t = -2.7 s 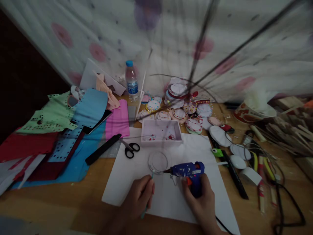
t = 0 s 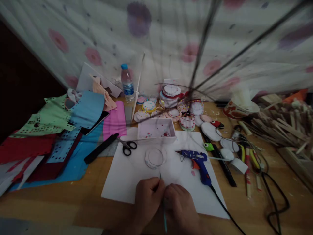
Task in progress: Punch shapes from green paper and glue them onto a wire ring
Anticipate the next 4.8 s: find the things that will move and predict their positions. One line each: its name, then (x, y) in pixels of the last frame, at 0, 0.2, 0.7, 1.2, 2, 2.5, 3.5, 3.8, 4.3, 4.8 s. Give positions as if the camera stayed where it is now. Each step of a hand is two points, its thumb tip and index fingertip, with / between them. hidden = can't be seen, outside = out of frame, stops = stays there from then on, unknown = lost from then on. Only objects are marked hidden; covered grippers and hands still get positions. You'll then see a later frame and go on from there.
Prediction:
teal tweezers: (163, 202) (162, 192) (174, 180) (172, 181) (171, 182) (171, 182) (173, 186) (190, 177) (183, 144) (185, 150)
left hand: (162, 181)/(155, 194) (162, 179)/(159, 194) (153, 188)/(161, 178) (153, 186)/(161, 177) (151, 186)/(160, 178) (151, 186)/(160, 178) (151, 186)/(160, 178) (142, 157)/(147, 148) (142, 143)/(147, 143) (141, 144)/(147, 143)
right hand: (166, 198)/(162, 200) (168, 192)/(165, 197) (170, 177)/(172, 178) (169, 179)/(168, 179) (169, 181)/(168, 182) (168, 180)/(167, 180) (170, 182)/(170, 184) (186, 173)/(187, 171) (175, 142)/(173, 140) (157, 135)/(156, 136)

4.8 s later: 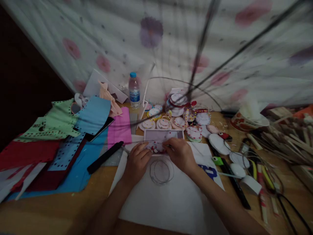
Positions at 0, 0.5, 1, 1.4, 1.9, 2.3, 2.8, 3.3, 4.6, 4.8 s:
teal tweezers: (198, 167) (201, 175) (198, 180) (190, 182) (190, 182) (191, 182) (191, 183) (191, 184) (155, 203) (156, 208)
left hand: (148, 155)/(155, 154) (154, 178)/(158, 178) (156, 185)/(161, 179) (168, 174)/(169, 175) (168, 174)/(170, 176) (168, 174)/(170, 176) (168, 175)/(170, 177) (168, 175)/(171, 177) (158, 183)/(159, 201) (161, 191)/(159, 210)
right hand: (166, 146)/(164, 147) (195, 174)/(196, 172) (192, 178)/(194, 178) (186, 181)/(186, 181) (186, 181)/(186, 180) (186, 181)/(186, 181) (185, 181)/(185, 181) (186, 183)/(185, 182) (174, 197)/(166, 177) (166, 197)/(160, 178)

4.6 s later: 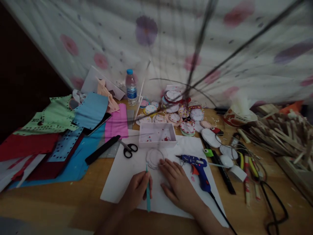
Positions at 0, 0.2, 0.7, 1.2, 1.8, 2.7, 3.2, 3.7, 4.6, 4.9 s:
blue hot glue gun: (197, 165) (197, 165) (197, 164) (181, 173) (181, 172) (181, 172) (181, 173) (181, 173) (200, 165) (201, 166)
teal tweezers: (148, 188) (148, 192) (149, 195) (151, 196) (152, 196) (152, 196) (152, 196) (151, 196) (155, 201) (163, 194)
left hand: (150, 171)/(151, 186) (153, 177)/(151, 194) (153, 178)/(152, 196) (156, 181)/(152, 200) (156, 182)/(154, 203) (156, 182)/(154, 202) (155, 182)/(154, 203) (155, 183)/(153, 201) (157, 180)/(160, 201) (164, 182)/(159, 201)
right hand: (166, 184)/(159, 166) (159, 184)/(154, 167) (191, 168)/(206, 168) (179, 179)/(189, 174) (178, 178)/(188, 173) (178, 179)/(188, 173) (177, 180)/(188, 173) (178, 180)/(188, 173) (192, 180)/(198, 174) (166, 199)/(163, 206)

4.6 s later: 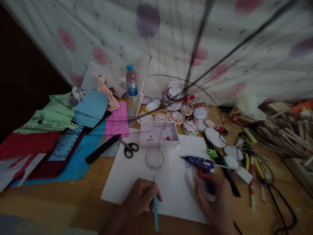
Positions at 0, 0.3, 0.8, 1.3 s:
teal tweezers: (156, 203) (164, 196) (176, 184) (172, 183)
left hand: (158, 181)/(161, 202) (165, 183)/(160, 203) (151, 188)/(158, 178) (153, 190)/(160, 175)
right hand: (195, 181)/(201, 176) (168, 201)/(164, 208) (173, 177)/(179, 183) (170, 180)/(175, 184)

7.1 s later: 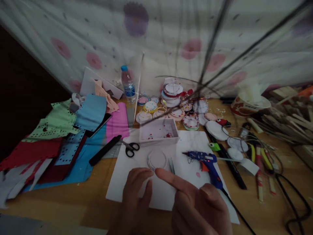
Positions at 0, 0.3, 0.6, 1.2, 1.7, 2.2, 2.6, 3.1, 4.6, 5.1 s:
teal tweezers: (172, 167) (172, 167) (172, 167) (173, 174) (179, 184) (143, 176) (154, 187) (172, 195) (174, 198) (170, 196)
left hand: (150, 178)/(154, 174) (146, 178)/(152, 182) (145, 185)/(153, 193) (133, 178)/(131, 192) (124, 171)/(128, 173) (123, 174)/(127, 176) (134, 173)/(138, 171) (151, 176)/(159, 175) (154, 178)/(160, 179) (153, 178)/(158, 179)
right hand: (194, 183)/(162, 173) (193, 193)/(152, 185) (190, 213)/(150, 188) (172, 180)/(174, 175) (176, 185)/(176, 176) (142, 174)/(140, 177) (151, 188)/(147, 182) (167, 196)/(165, 187) (169, 199)/(167, 193) (166, 196)/(163, 192)

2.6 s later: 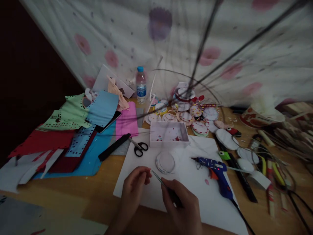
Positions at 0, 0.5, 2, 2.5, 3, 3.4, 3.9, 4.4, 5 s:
teal tweezers: (167, 188) (187, 199) (190, 201) (184, 199) (188, 203) (187, 198) (188, 196) (190, 193) (180, 194)
tiny green paper shape: hidden (169, 175) (170, 179) (166, 180) (169, 184) (169, 180) (169, 180) (172, 179) hidden
left hand: (147, 172)/(150, 171) (167, 177)/(175, 177) (170, 180)/(176, 181) (166, 179)/(170, 181) (168, 179)/(170, 185) (170, 177)/(173, 182) (170, 177)/(173, 182) (167, 179)/(173, 183) (173, 186)/(175, 189)
right hand: (164, 189)/(159, 183) (182, 199)/(179, 190) (184, 202)/(182, 196) (179, 199)/(175, 194) (183, 200)/(179, 198) (182, 195)/(178, 196) (181, 193)/(178, 196) (186, 189)/(183, 195) (180, 199)/(175, 190)

